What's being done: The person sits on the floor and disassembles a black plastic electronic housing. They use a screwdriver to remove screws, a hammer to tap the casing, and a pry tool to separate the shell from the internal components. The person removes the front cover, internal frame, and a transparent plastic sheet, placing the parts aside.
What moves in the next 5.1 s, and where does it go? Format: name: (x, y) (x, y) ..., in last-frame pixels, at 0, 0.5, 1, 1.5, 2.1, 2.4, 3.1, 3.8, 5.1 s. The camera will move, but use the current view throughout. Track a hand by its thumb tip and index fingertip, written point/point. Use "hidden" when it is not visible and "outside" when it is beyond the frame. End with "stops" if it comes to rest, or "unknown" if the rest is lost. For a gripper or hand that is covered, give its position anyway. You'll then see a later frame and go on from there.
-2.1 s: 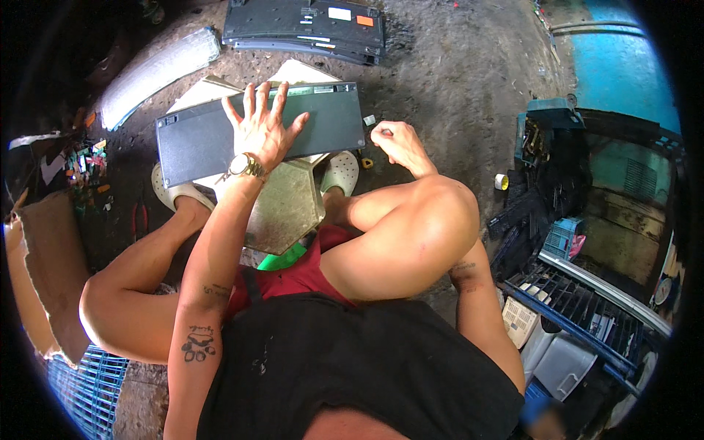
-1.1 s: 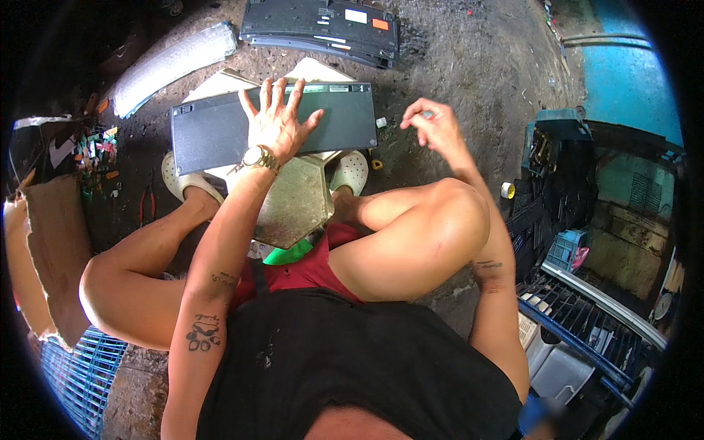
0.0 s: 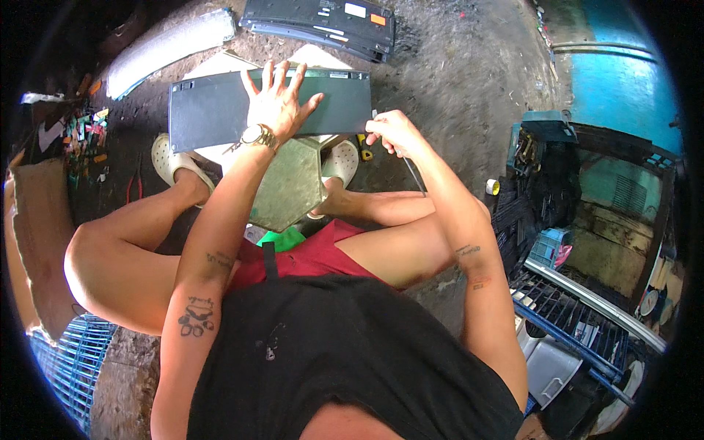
left hand: (317, 96)/(301, 63) (316, 96)/(300, 63) (268, 69)/(258, 53) (180, 104)/(169, 98) (266, 184)/(261, 178) (164, 193)/(158, 186) (249, 101)/(234, 75) (250, 102)/(234, 77) (162, 157)/(158, 152)
right hand: (367, 127)/(370, 135) (373, 126)/(373, 133) (413, 83)/(408, 84) (340, 74)/(339, 79) (282, 172)/(281, 164) (287, 132)/(286, 123) (281, 137)/(281, 129) (286, 135)/(277, 126) (215, 131)/(210, 118)

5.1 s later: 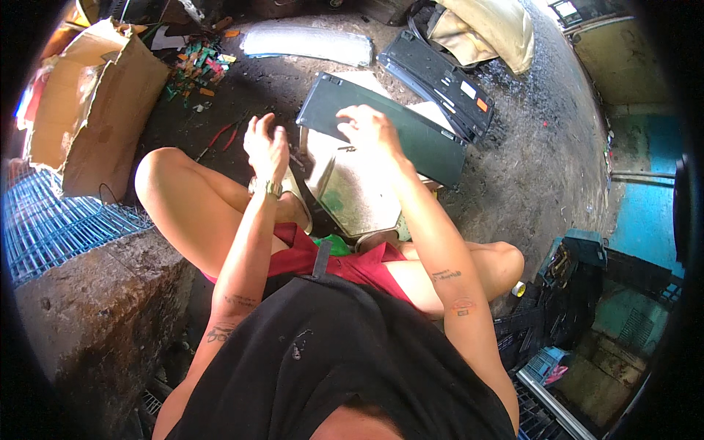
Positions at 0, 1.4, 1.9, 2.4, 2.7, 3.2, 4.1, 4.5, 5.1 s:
left hand: (282, 122)/(278, 116) (331, 90)/(320, 87) (344, 94)/(318, 77) (342, 96)/(314, 82) (343, 95)/(314, 78) (342, 111)/(320, 88) (326, 113)/(319, 87) (325, 107)/(321, 91) (309, 92)/(303, 89)
right hand: (342, 128)/(342, 116) (329, 145)/(337, 141) (399, 140)/(400, 133) (395, 137)/(397, 133) (400, 146)/(411, 144) (335, 95)/(335, 88) (324, 99)/(327, 86) (397, 135)/(403, 129) (395, 150)/(399, 148)

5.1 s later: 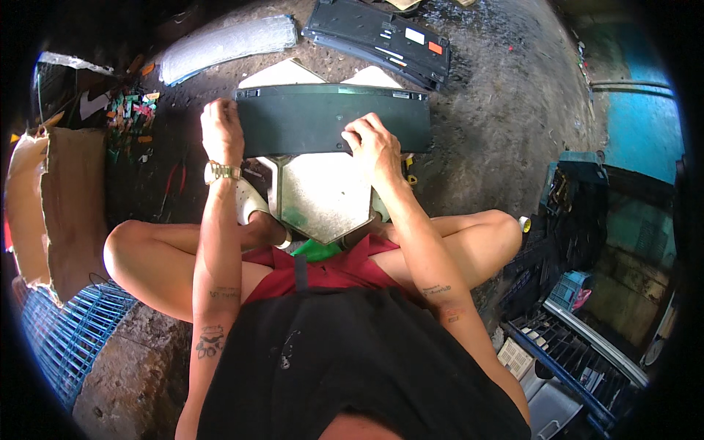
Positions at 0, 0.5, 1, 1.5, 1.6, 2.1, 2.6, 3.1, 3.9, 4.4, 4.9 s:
black plastic keyboard housing: (332, 119) (333, 119) (336, 121) (334, 120) (333, 120) (329, 123) (323, 125) (321, 126) (313, 112) stops
screwdriver: hidden hidden (474, 102) (455, 86) (457, 85) (438, 100) (419, 87) (422, 94) (460, 112) (440, 118) (422, 107)
left hand: (235, 105)/(228, 103) (174, 127)/(177, 120) (353, 130)/(349, 92) (382, 135)/(372, 93) (382, 134)/(373, 93) unknown
right hand: (345, 136)/(349, 131) (476, 118)/(476, 115) (502, 58)/(490, 80) (470, 50)/(459, 65) (463, 49)/(462, 59) (438, 98)/(449, 91) (425, 92)/(424, 71) (442, 90)/(447, 72) (468, 107)/(471, 100) (447, 109)/(448, 103) (439, 108)/(444, 107)

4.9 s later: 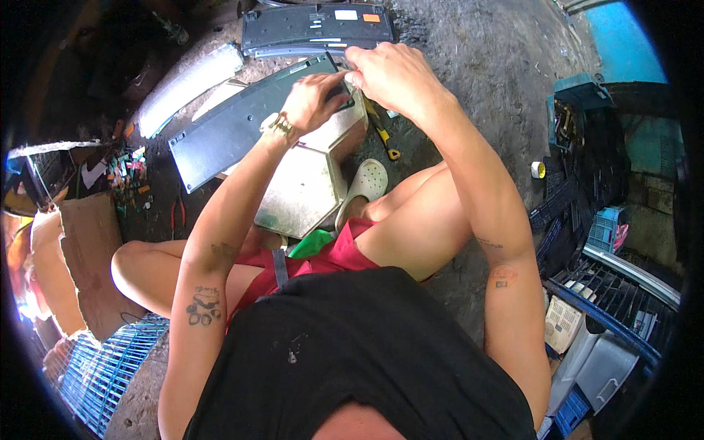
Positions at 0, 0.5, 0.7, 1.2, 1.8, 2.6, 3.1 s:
black plastic keyboard housing: (259, 117) (259, 119) (259, 119) (258, 120) (252, 130) (250, 124) (252, 123)
screwdriver: (351, 77) (358, 75) (356, 78) (349, 75) (250, 111) (253, 125) (249, 134)
left hand: (345, 100)/(343, 78) (364, 93)/(356, 86) (361, 96)/(358, 87) (359, 96)/(352, 83) (267, 129)/(264, 124) (266, 135)/(265, 128) (267, 139)/(262, 127)
right hand: (355, 71)/(363, 67) (358, 65)/(371, 53) (351, 77)/(352, 61) (359, 72)/(355, 57) (244, 111)/(242, 98) (237, 129)/(238, 112) (225, 144)/(217, 122)

